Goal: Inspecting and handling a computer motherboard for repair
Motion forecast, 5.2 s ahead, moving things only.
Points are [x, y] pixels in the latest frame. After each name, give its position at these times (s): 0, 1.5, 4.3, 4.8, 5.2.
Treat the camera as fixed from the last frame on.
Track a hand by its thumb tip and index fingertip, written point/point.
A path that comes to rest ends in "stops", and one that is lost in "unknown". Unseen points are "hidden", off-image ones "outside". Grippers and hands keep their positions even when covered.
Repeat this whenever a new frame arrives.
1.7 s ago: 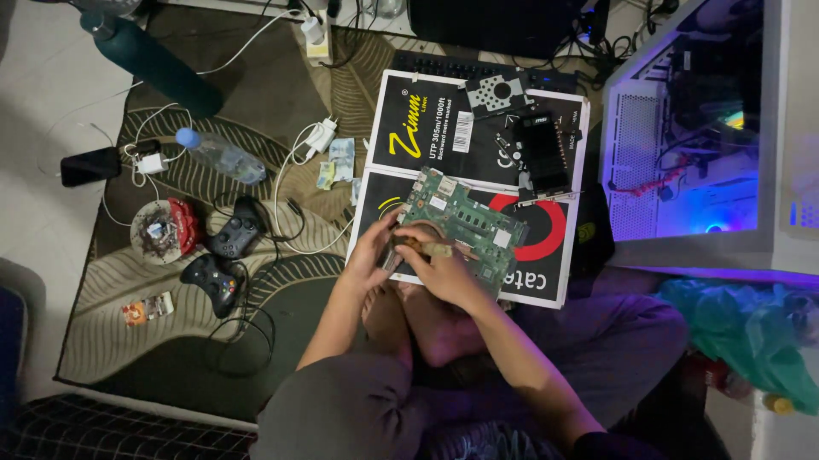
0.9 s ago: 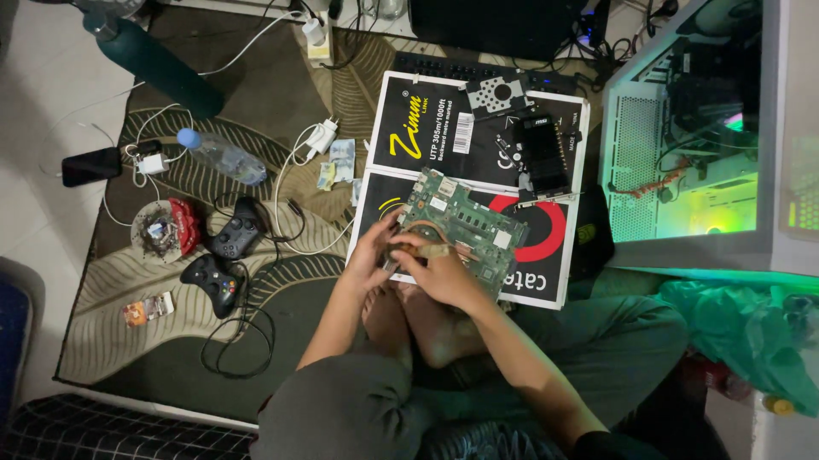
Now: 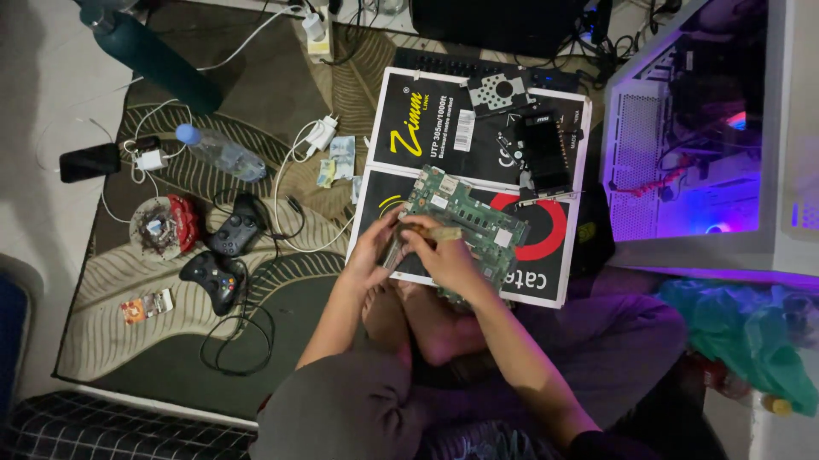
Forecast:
left hand: [388, 216]/[402, 206] [398, 218]/[403, 199] outside unknown

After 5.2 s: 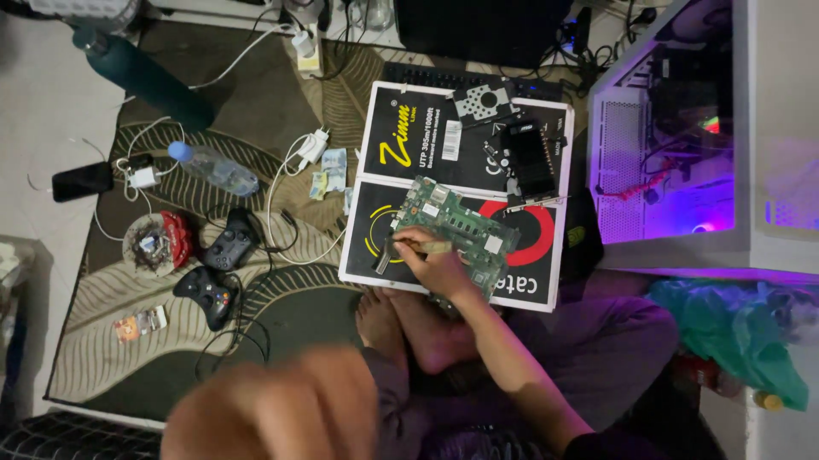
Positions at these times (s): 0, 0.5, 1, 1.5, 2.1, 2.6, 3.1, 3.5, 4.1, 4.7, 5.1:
left hand: [340, 402]/[347, 450] [390, 264]/[379, 233] [389, 255]/[382, 231] [396, 247]/[389, 226] [398, 246]/[402, 223] [391, 236]/[399, 220] stops
right hand: [398, 246]/[394, 240] [396, 238]/[394, 227] [399, 239]/[393, 228] [406, 234]/[402, 224] [407, 231]/[403, 222] [407, 233]/[403, 223] [407, 233]/[401, 227] [406, 236]/[399, 228] [404, 239]/[397, 229] [400, 243]/[393, 232] [398, 245]/[392, 234]

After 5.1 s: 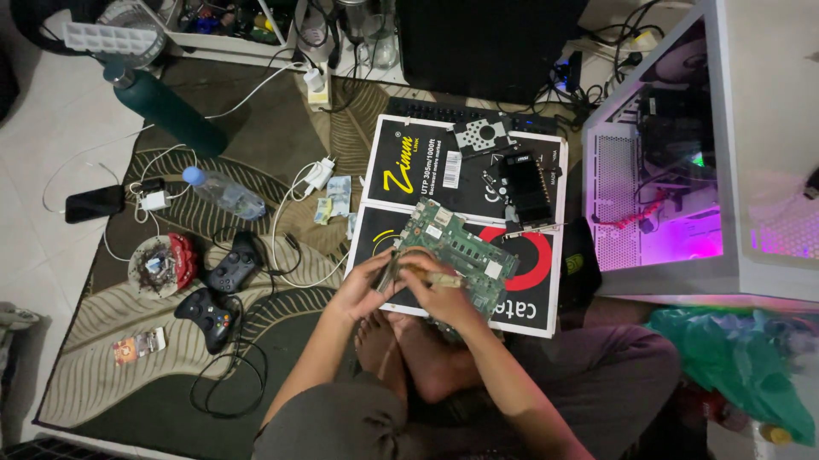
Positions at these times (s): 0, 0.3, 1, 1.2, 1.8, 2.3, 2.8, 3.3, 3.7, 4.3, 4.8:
small wooden-handled brush: [435, 277] [434, 281] [431, 282] [433, 279] [429, 280] [435, 271] [425, 282] [433, 265] [435, 265] [426, 276] [446, 249]
right hand: [401, 270]/[395, 259] [402, 272]/[395, 264] [398, 274]/[392, 265] [398, 272]/[394, 261] [398, 273]/[393, 264] [397, 271]/[390, 262] [392, 279]/[386, 269] [396, 272]/[388, 261] [402, 262]/[397, 248] [392, 282]/[386, 269] [411, 254]/[403, 240]

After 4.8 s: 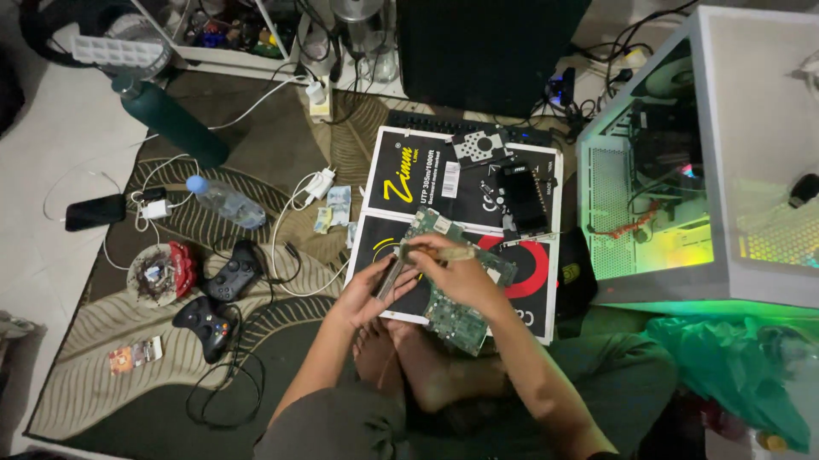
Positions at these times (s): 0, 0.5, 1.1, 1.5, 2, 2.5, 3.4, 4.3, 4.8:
small wooden-handled brush: [447, 254] [424, 274] [420, 287] [414, 292] [427, 263] [413, 292] [436, 266] [419, 294] [438, 271]
right hand: [413, 259]/[404, 246] [394, 276]/[390, 257] [390, 289]/[385, 271] [386, 295]/[379, 278] [397, 270]/[391, 254] [387, 290]/[379, 273] [406, 271]/[401, 255] [393, 292]/[386, 276] [408, 275]/[401, 263]

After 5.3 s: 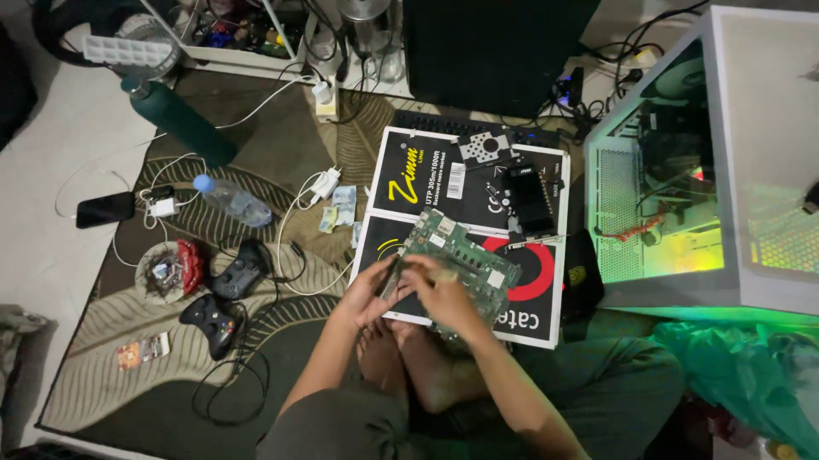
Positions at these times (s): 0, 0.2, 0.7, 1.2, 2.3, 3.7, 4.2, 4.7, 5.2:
small wooden-handled brush: [435, 275] [431, 284] [444, 264] [434, 285] [429, 284] [438, 268] [434, 282] [430, 292] [424, 287]
right hand: [409, 276]/[403, 260] [402, 289]/[393, 271] [413, 267]/[409, 253] [408, 280]/[404, 264] [402, 281]/[396, 266] [407, 271]/[401, 256] [401, 282]/[398, 266] [397, 288]/[392, 271] [394, 290]/[387, 275]

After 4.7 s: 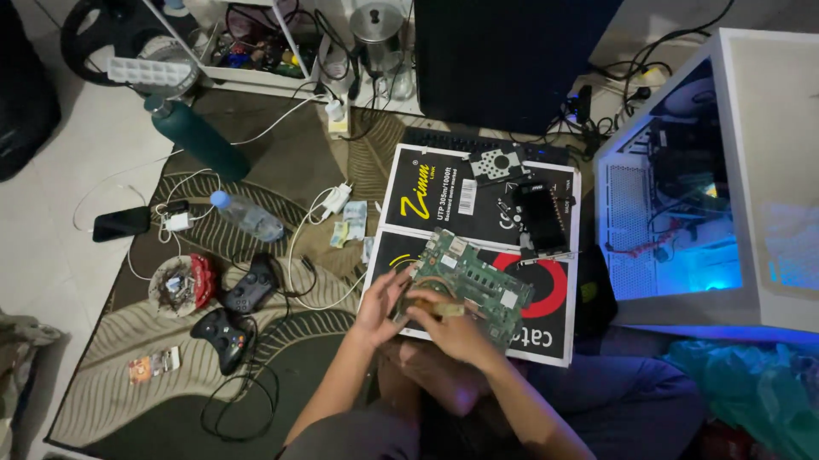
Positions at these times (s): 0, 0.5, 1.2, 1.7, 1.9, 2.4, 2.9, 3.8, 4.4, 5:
small wooden-handled brush: [442, 309] [435, 304] [433, 309] [442, 300] [449, 289] [427, 304] [436, 279] [432, 311] [441, 291] [430, 312]
right hand: [409, 305]/[404, 288] [406, 308]/[399, 292] [406, 309]/[399, 295] [414, 303]/[406, 290] [420, 290]/[414, 276] [402, 308]/[393, 299] [409, 281]/[400, 278] [404, 305]/[398, 299] [413, 293]/[406, 284] [397, 313]/[390, 306]

